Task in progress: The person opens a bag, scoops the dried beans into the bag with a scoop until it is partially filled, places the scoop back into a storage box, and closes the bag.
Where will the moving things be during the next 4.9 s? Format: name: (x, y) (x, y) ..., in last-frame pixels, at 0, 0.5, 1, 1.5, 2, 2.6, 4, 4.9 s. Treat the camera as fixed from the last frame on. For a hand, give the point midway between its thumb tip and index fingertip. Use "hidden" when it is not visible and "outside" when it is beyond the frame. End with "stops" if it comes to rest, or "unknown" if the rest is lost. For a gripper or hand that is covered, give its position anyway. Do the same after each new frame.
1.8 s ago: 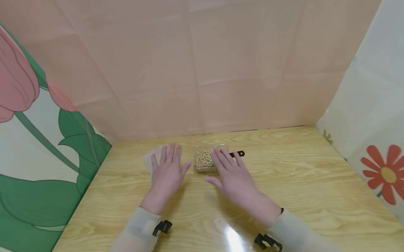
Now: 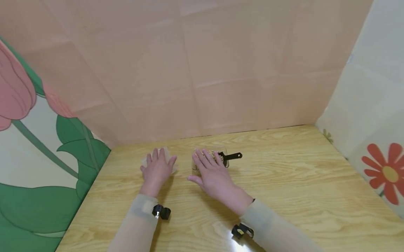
translucent plastic zip bag: (158, 158) (160, 157) (162, 159) (163, 160) (163, 163) (167, 161) (184, 163) (183, 161)
left hand: (175, 153) (175, 155) (175, 159) (174, 156) (173, 159) (177, 158) (197, 166) (192, 164)
right hand: (198, 166) (199, 165) (199, 165) (198, 161) (199, 158) (203, 151) (209, 152) (206, 160)

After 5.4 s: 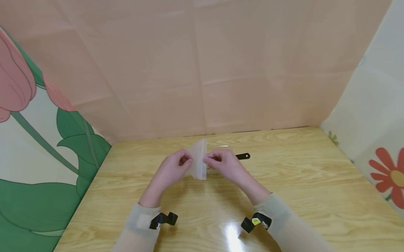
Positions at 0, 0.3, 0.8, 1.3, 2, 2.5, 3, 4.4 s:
translucent plastic zip bag: (197, 160) (198, 161) (198, 169) (197, 171) (197, 171) (197, 172) (196, 171) (194, 168)
left hand: (200, 161) (201, 163) (206, 157) (206, 159) (207, 160) (208, 161) (205, 162) (197, 164)

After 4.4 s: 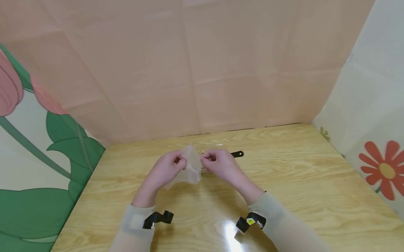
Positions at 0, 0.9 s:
left hand: (192, 164) (181, 165)

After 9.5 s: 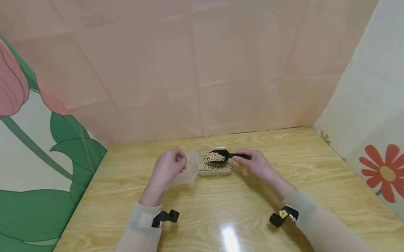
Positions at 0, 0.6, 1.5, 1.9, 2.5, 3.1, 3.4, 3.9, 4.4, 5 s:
black plastic scoop: (225, 155) (225, 152) (212, 155) (208, 155) (205, 154) (203, 155) (205, 153) (219, 149) (228, 153) (230, 157)
right hand: (240, 156) (242, 151) (227, 155) (223, 154) (220, 154) (219, 155) (222, 153) (236, 149) (244, 152) (244, 154)

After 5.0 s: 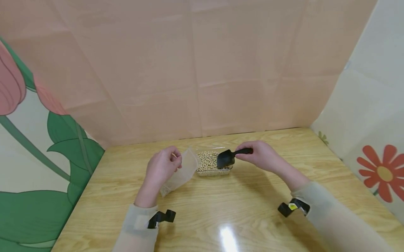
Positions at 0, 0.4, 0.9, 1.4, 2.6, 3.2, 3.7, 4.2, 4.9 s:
black plastic scoop: (229, 157) (227, 158) (223, 160) (221, 160) (220, 159) (221, 155) (221, 153) (216, 153) (209, 156)
right hand: (243, 155) (239, 155) (236, 158) (233, 160) (234, 159) (237, 155) (237, 153) (233, 153) (224, 154)

